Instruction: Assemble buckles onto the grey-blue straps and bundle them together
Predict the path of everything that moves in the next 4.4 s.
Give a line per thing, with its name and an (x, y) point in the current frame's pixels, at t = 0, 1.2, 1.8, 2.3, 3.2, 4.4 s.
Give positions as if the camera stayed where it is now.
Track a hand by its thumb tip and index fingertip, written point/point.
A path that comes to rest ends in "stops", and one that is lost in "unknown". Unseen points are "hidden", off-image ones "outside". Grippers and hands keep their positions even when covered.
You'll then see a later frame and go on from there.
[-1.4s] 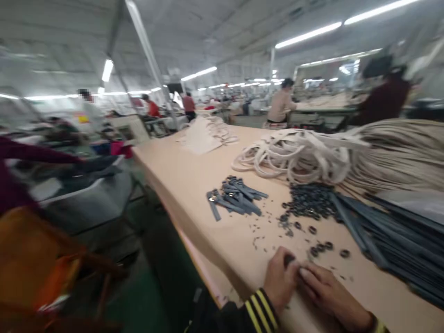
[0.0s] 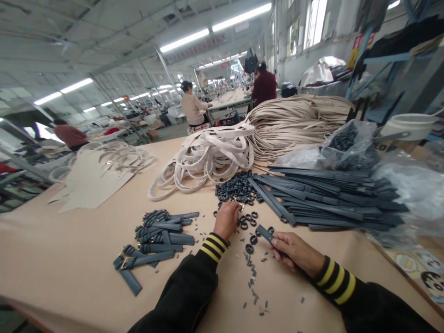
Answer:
grey-blue strap: (272, 240) (270, 251) (271, 254) (268, 264) (258, 261) (262, 270)
small gold metal buckle: hidden (257, 250) (261, 258) (246, 245) (258, 268) (265, 270)
left hand: (236, 208)/(239, 209) (258, 246)/(254, 248) (261, 255)/(260, 255) (245, 246)/(246, 242) (263, 265)/(263, 262) (257, 264)/(259, 268)
right hand: (269, 240)/(271, 249) (264, 257)/(261, 254) (262, 262)/(266, 266) (264, 260)/(263, 263) (265, 266)/(263, 268) (266, 268)/(267, 263)

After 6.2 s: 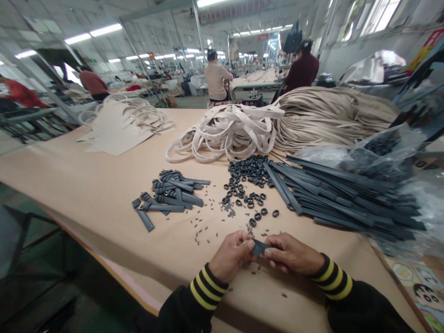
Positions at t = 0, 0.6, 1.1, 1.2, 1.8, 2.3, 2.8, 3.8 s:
grey-blue strap: (262, 248) (264, 246) (263, 246) (262, 244) (267, 241) stops
small gold metal buckle: (250, 239) (248, 239) (243, 238) (241, 237) (241, 235) (243, 234) (243, 238) hidden
small dark keeper loop: (257, 216) (257, 216) (257, 216) (257, 216) (265, 219) (264, 238) (260, 240) (252, 243)
left hand: (256, 244)/(252, 246) (256, 236)/(245, 241) (257, 238)/(253, 251) (254, 236)/(251, 248) (251, 232)/(249, 241) (254, 235)/(251, 242) (255, 236)/(252, 242) (248, 234)/(252, 246)
right hand: (263, 252)/(266, 260) (261, 253)/(266, 260) (260, 251)/(263, 260) (261, 238)/(261, 244) (267, 223)/(267, 221) (262, 244)/(267, 241) (261, 242)/(260, 234) (253, 244)/(253, 239)

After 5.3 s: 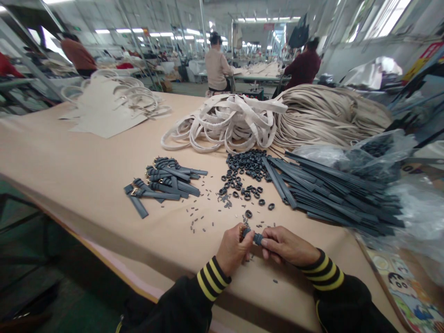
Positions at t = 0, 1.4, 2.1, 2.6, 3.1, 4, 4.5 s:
grey-blue strap: (261, 240) (211, 217) (181, 178) hidden hidden hidden hidden
small gold metal buckle: (243, 232) (196, 209) hidden hidden hidden hidden hidden
small dark keeper loop: (255, 238) (204, 213) hidden hidden hidden hidden hidden
bunch of buckled grey-blue straps: (164, 181) (164, 181) (164, 181) (156, 192) (146, 188) (137, 195) (83, 218)
left hand: (254, 232)/(250, 240) (194, 206)/(197, 211) (145, 215)/(148, 211) (131, 193)/(133, 199) (141, 179)/(146, 183) (140, 189)/(140, 192) (78, 212)/(85, 209)
right hand: (261, 241)/(266, 254) (217, 224)/(225, 237) (170, 176)/(179, 170) (161, 184)/(174, 180) (154, 190)/(155, 185) (131, 203)/(131, 195) (132, 191)/(144, 186)

